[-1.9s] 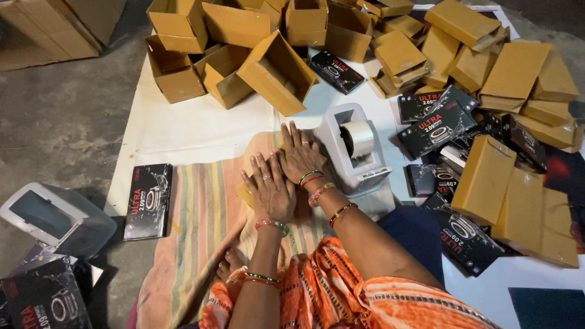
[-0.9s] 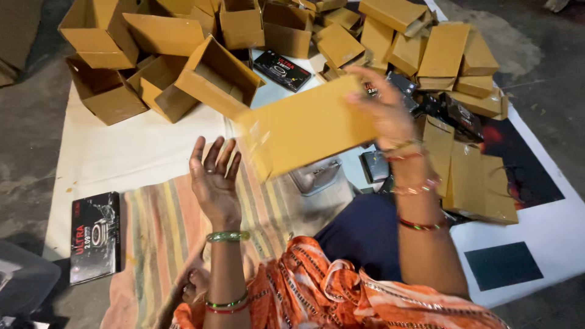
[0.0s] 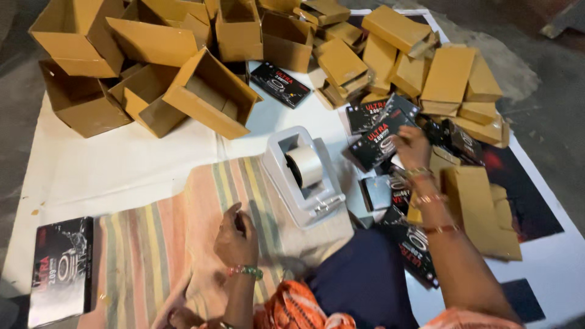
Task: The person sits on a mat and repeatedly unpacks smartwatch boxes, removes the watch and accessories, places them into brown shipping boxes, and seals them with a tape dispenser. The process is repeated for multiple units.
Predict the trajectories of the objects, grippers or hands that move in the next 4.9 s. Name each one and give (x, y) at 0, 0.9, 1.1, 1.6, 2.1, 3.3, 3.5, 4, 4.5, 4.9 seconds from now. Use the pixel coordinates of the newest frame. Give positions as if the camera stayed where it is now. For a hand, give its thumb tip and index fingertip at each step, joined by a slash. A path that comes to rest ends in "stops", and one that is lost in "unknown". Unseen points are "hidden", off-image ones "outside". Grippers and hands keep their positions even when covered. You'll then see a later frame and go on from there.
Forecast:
black ULTRA smartwatch box (lid): (402, 107) (393, 107) (395, 104) (337, 131) (342, 68) (240, 173) (239, 172) (235, 196) (161, 228) (210, 227)
black ULTRA smartwatch box: (381, 142) (351, 154) stops
open flat brown shipping box: (342, 64) (342, 64) (342, 64) (342, 64) (342, 64) (342, 64) (335, 57) (269, 72) (226, 156) (226, 156)
left hand: (241, 211)/(238, 203) (241, 208)/(238, 200) (243, 210)/(240, 202) (246, 209)/(243, 202) (216, 212)/(209, 204) (232, 195)/(219, 185) (233, 192)/(219, 182) (225, 203)/(214, 194) (164, 232)/(151, 231) (213, 217)/(209, 208)
right hand: (393, 137)/(402, 126) (390, 158)/(367, 130) (393, 156)/(373, 134) (346, 129)/(359, 122) (369, 75)/(373, 72) (361, 87)/(361, 90) (357, 83)/(355, 88) (328, 109)/(329, 112) (245, 166)/(244, 170) (230, 256)/(240, 201)

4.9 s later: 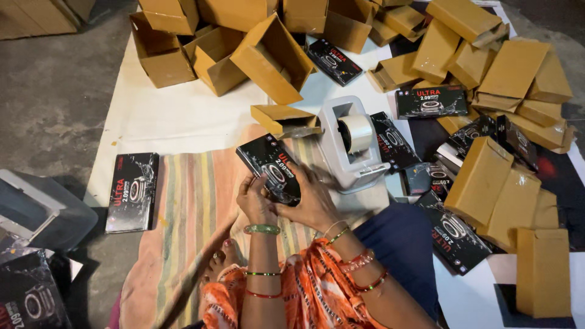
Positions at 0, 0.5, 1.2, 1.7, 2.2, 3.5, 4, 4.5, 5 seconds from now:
black ULTRA smartwatch box (lid): (271, 170) (281, 168) (283, 169) (283, 170) (286, 162) (277, 174) (283, 169) (297, 156) (297, 156)
white inner box tray: hidden hidden hidden hidden (281, 184) (235, 181) (218, 180) (284, 178) (283, 169)
smartwatch body: hidden hidden hidden hidden (256, 153) (197, 167) (175, 168) (252, 157) (262, 159)
short black watch strap: hidden hidden hidden hidden hidden (261, 200) (248, 201) (307, 201) hidden
white charging cable: hidden hidden hidden hidden hidden (241, 172) (227, 173) (294, 170) (292, 159)
white paper leaflet: hidden hidden hidden hidden (277, 177) (226, 182) (208, 181) (278, 177) (285, 168)
left hand: (260, 177)/(256, 170) (272, 178)/(271, 171) (276, 178)/(274, 168) (276, 178)/(275, 169) (262, 177)/(264, 168) (210, 182)/(212, 181) (190, 188)/(193, 185) (262, 170)/(264, 170) (272, 171)/(252, 165)
right hand: (276, 207)/(290, 161) (285, 192)/(290, 162) (287, 189)/(291, 161) (288, 189)/(291, 161) (300, 177)/(297, 160) (302, 199)/(297, 187) (287, 204)/(285, 190) (325, 184)/(318, 170) (295, 184)/(297, 170)

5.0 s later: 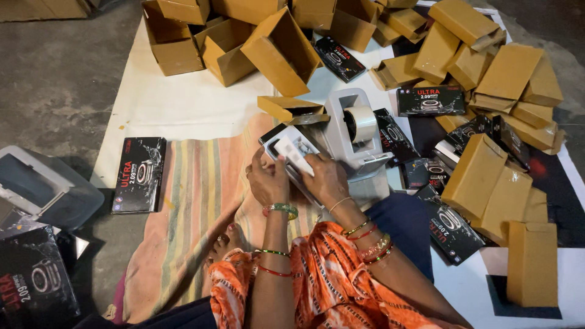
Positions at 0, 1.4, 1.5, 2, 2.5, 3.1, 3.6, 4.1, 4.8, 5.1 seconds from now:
white inner box tray: (292, 155) (302, 156) (302, 156) (304, 164) (301, 162) (289, 150) (316, 168) (298, 157) stops
smartwatch body: (272, 146) (278, 146) (278, 146) (277, 146) (271, 152) (259, 156) (237, 156) (256, 149) (264, 150) (260, 153)
long black watch strap: hidden hidden hidden (301, 165) (297, 170) (280, 173) (263, 174) (279, 176) (278, 173) (288, 166)
short black watch strap: hidden (291, 164) (291, 162) (307, 170) (301, 174) (284, 169) (270, 164) (287, 166) (280, 177) (280, 176)
white charging cable: (303, 146) (304, 148) (304, 148) (310, 154) (287, 164) (262, 176) (243, 178) (260, 178) stops
white paper leaflet: (294, 155) (271, 177) (266, 176) (251, 166) (250, 163) (240, 169) (221, 172) (234, 163) (244, 163) (247, 166)
left hand: (281, 158)/(261, 152) (261, 150)/(267, 155) (266, 151)/(265, 155) (256, 152)/(255, 144) (255, 154)/(259, 142) (241, 161)/(248, 145) (220, 165)/(224, 146) (234, 155)/(240, 136) (242, 155)/(250, 137) (237, 159)/(245, 140)
right hand: (303, 171)/(306, 158) (291, 175)/(297, 168) (286, 178)/(289, 171) (330, 191)/(330, 198) (318, 193)/(319, 186) (317, 183)/(323, 183) (339, 199)/(335, 196) (302, 190)/(306, 184) (291, 168)/(294, 167) (295, 166)/(296, 166)

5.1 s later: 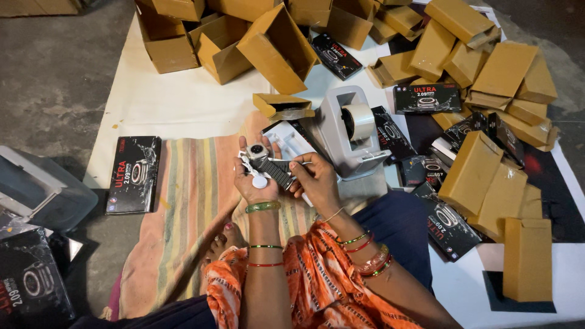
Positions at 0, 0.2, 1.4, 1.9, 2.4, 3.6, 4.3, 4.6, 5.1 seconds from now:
smartwatch body: (257, 151) (252, 152) (243, 156) (247, 156) (257, 148) (236, 155) (227, 159) (235, 159) (223, 154)
long black watch strap: (286, 164) (285, 165) (312, 157) (303, 156) stops
short black watch strap: (278, 175) (280, 177) (273, 176) (284, 218) (284, 218) (284, 218) (273, 220) (281, 197) (298, 151)
white charging cable: (255, 176) (252, 175) (245, 175) (248, 175) (257, 174) (301, 154) (295, 171) stops
white paper leaflet: (243, 164) (246, 167) (267, 169) (266, 167) (279, 171) (257, 172) (249, 174) (256, 176) (248, 171)
left hand: (233, 157)/(241, 138) (230, 160)/(237, 139) (223, 163)/(227, 144) (227, 163)/(231, 145) (232, 150)/(243, 133) (215, 147)/(224, 134) (201, 154)/(211, 140) (211, 154)/(220, 138) (206, 149)/(204, 134)
right hand: (292, 164)/(293, 164) (301, 161)/(300, 161) (324, 171)/(327, 164) (280, 190)/(290, 171) (291, 174)/(298, 160) (307, 168)/(314, 168) (279, 221)/(273, 216) (289, 232)/(280, 227) (304, 162)/(306, 157)

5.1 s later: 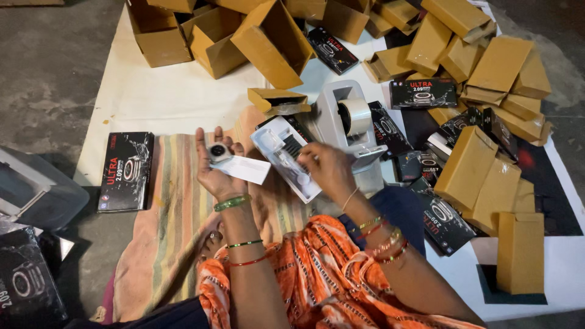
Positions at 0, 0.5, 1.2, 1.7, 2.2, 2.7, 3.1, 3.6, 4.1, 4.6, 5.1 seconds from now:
black ULTRA smartwatch box (lid): (297, 128) (297, 128) (297, 128) (297, 128) (297, 128) (297, 128) (297, 128) (297, 128) (297, 128) (299, 130) (287, 153)
white inner box tray: (291, 159) (291, 159) (291, 159) (291, 159) (291, 159) (291, 159) (291, 159) (291, 159) (288, 159) (292, 162) (250, 169)
smartwatch body: (218, 152) (244, 150) (264, 148) (290, 130) (277, 137) (266, 139) (264, 140) (264, 139) (264, 137) (266, 139) (225, 144)
long black watch strap: (296, 146) (296, 146) hidden hidden hidden hidden hidden hidden (291, 146) (299, 157) (262, 168)
white paper leaflet: (243, 169) (263, 176) (279, 182) (258, 178) (242, 161) (249, 158) (245, 159) (272, 159) (285, 157) (292, 161) (247, 167)
left hand: (200, 147)/(198, 131) (226, 142)/(232, 126) (246, 138)/(262, 124) (231, 151)/(238, 140) (253, 151)/(248, 144) (265, 150)/(248, 138) (254, 148)/(246, 139) (233, 139)/(249, 130) (261, 149)/(253, 154) (272, 156)/(266, 163) (227, 160)/(224, 166)
right hand: (300, 159)/(302, 155) (303, 151)/(308, 149) (261, 164)/(263, 139) (300, 132)/(298, 134) (283, 140)/(286, 134) (271, 143)/(275, 135) (271, 146)/(268, 140) (283, 165)/(283, 160) (287, 173)/(293, 164) (308, 124)/(308, 119) (287, 176)/(304, 135)

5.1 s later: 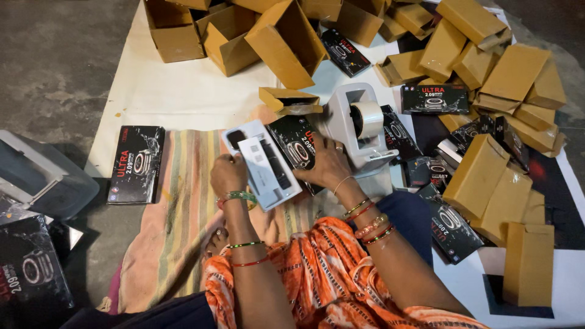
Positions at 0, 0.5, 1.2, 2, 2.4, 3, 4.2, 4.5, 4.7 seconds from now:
black ULTRA smartwatch box (lid): (298, 151) (283, 157) (282, 160) (287, 164) (289, 165) (318, 159) (421, 81) (435, 71) (448, 72)
open flat brown shipping box: (291, 101) (291, 101) (291, 101) (291, 101) (291, 101) (291, 101) (303, 118) (315, 117) (314, 116)
left hand: (238, 155)/(234, 161) (256, 150)/(257, 162) (249, 146)/(232, 157) (258, 145)/(248, 149) (255, 147)/(247, 155) (258, 129)/(266, 138) (296, 77)/(291, 69) (296, 81)/(303, 79) (299, 84)/(316, 74)
right hand: (296, 174)/(315, 133) (289, 184)/(303, 145) (291, 197)/(294, 151) (292, 198)/(285, 160) (297, 182)/(311, 150) (343, 180)/(341, 172) (450, 99)/(453, 84) (464, 86)/(473, 62) (477, 86)/(489, 64)

